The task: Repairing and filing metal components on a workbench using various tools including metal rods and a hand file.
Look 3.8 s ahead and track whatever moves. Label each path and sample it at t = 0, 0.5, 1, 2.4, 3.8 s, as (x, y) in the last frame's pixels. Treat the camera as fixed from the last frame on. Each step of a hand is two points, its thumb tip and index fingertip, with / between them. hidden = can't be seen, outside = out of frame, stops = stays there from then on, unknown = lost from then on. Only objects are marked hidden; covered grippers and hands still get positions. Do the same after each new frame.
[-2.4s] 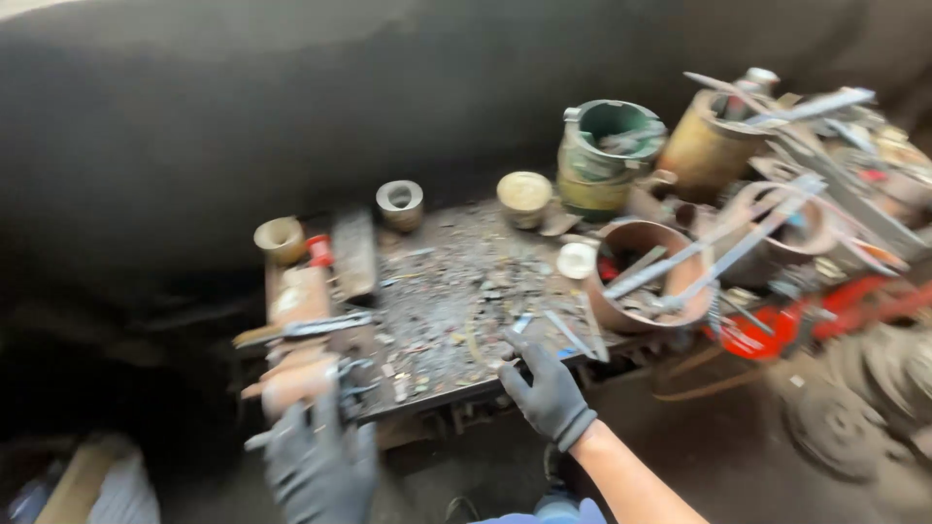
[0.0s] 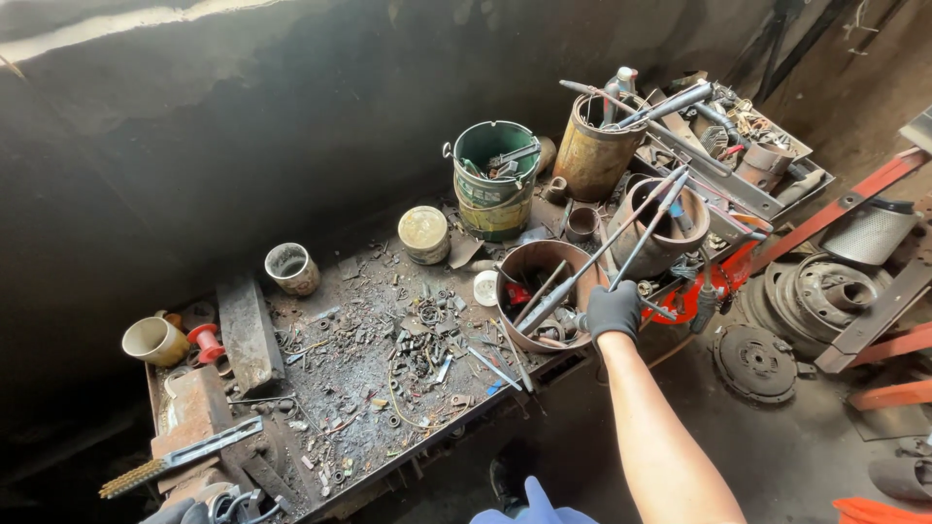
long metal rod with thickened end: (645, 236) (646, 235) (665, 218) (220, 255) (661, 263)
right hand: (601, 294)/(606, 293) (602, 292)/(603, 291) (624, 302)/(631, 296) (289, 243)/(296, 245) (621, 351)/(637, 327)

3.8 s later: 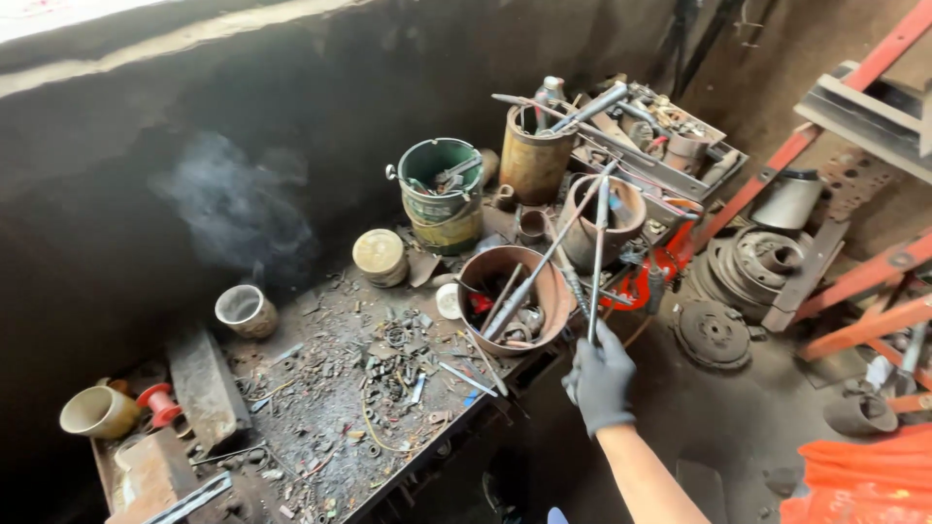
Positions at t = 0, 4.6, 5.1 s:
long metal rod with thickened end: (599, 255) (581, 244) (581, 244)
right hand: (581, 343)/(593, 319) (553, 361)/(565, 329) (548, 341)/(567, 295)

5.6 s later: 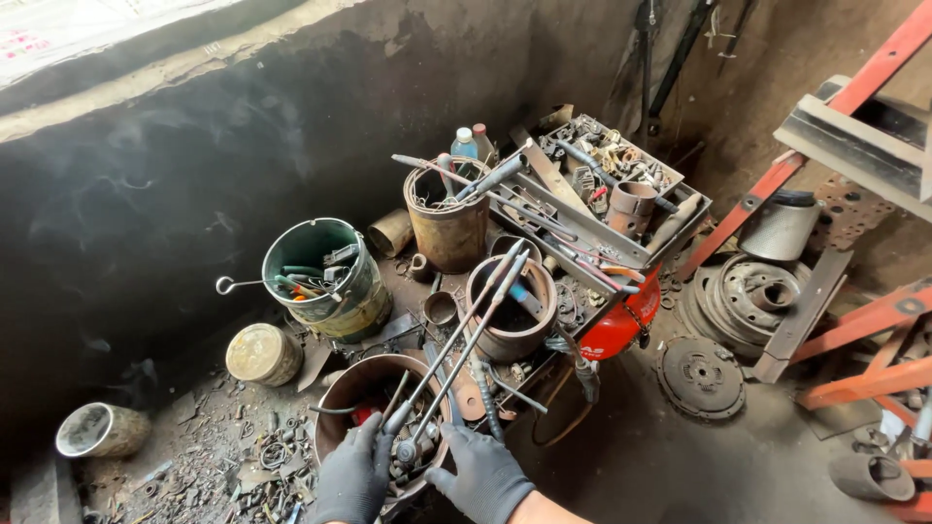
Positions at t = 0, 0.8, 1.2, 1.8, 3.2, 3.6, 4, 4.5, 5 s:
left hand: (389, 438)/(379, 415) (405, 453)/(395, 421) (403, 453)/(396, 436) (391, 452)/(388, 427) stops
right hand: (429, 472)/(443, 423) (429, 470)/(437, 425) (452, 440)/(452, 424) (521, 408)/(514, 394) (458, 458)/(458, 412) (487, 456)/(484, 443) (493, 440)/(504, 417) (492, 435)/(501, 418) (505, 426)/(507, 413)

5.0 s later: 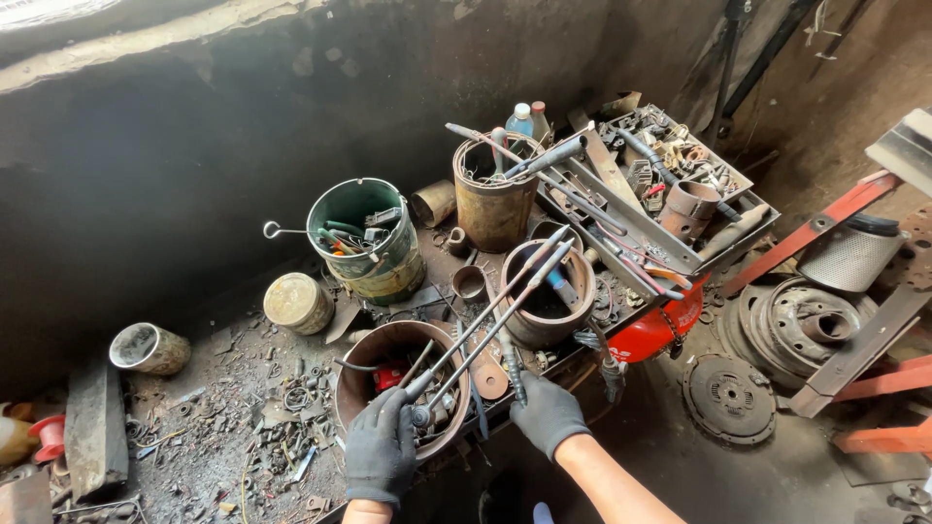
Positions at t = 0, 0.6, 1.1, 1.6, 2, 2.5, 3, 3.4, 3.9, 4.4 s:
metal ladle with long wrapped handle: (504, 342) (501, 335) (499, 333) (518, 372) (552, 414) (707, 415) (666, 325) (635, 306) stops
left hand: (406, 411)/(406, 389) (407, 412)/(404, 391) (407, 409)/(406, 389) (408, 407)/(408, 387) (411, 405)/(409, 386) (409, 408)/(406, 387) (388, 407)/(372, 391) (393, 399)/(376, 389) (393, 398)/(379, 388) (397, 399)/(386, 387)
right hand: (519, 407)/(523, 395) (507, 392)/(517, 379) (502, 370)/(508, 379) (533, 436)/(531, 441) (569, 492)/(565, 491) (706, 496)/(704, 494) (681, 382)/(677, 387) (659, 356)/(651, 358) (646, 354)/(643, 324) (646, 360)/(658, 321)

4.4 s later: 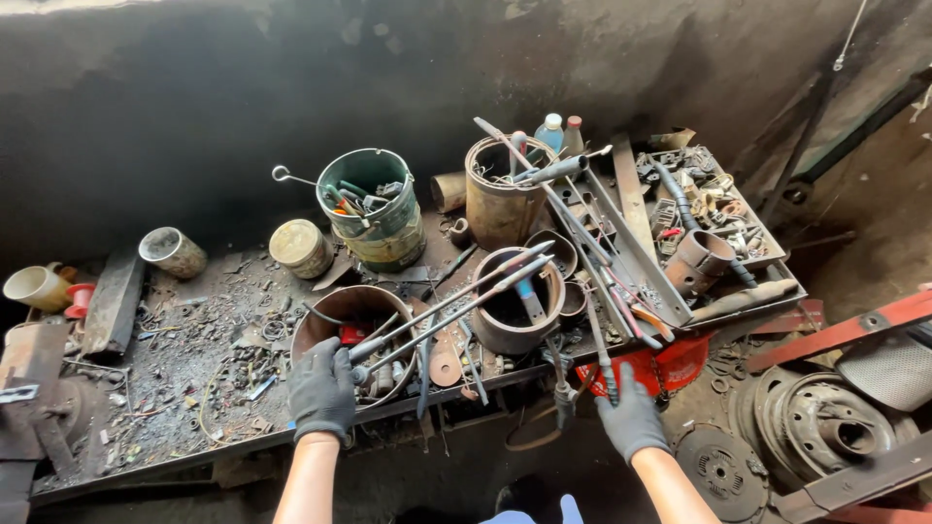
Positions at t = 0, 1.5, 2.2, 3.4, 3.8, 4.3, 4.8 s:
metal ladle with long wrapped handle: (599, 338) (599, 359) stops
thin metal tool with ring end: (463, 367) (452, 383) (469, 365) outside hidden hidden hidden
left hand: (341, 354)/(338, 341) (341, 356)/(337, 340) (342, 356)/(337, 342) (350, 373)/(341, 351) stops
right hand: (599, 396)/(626, 363) (448, 385)/(451, 403) (482, 383)/(485, 394) outside (462, 428)/(482, 427) outside/(476, 518) (441, 397)/(445, 383)

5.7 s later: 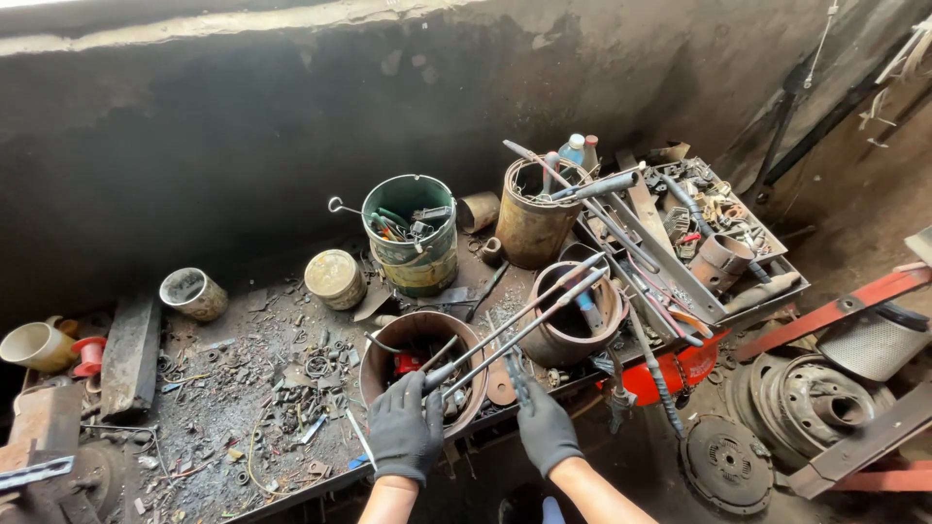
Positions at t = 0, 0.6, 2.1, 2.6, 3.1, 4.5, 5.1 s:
dark flat hand file: (517, 378) (523, 367) (536, 372) stops
right hand: (531, 404)/(522, 378) (541, 400)/(537, 380) (390, 403)/(398, 380) (387, 387)/(404, 373) (386, 387)/(401, 378) (436, 448)/(436, 438) (435, 446)/(433, 435)

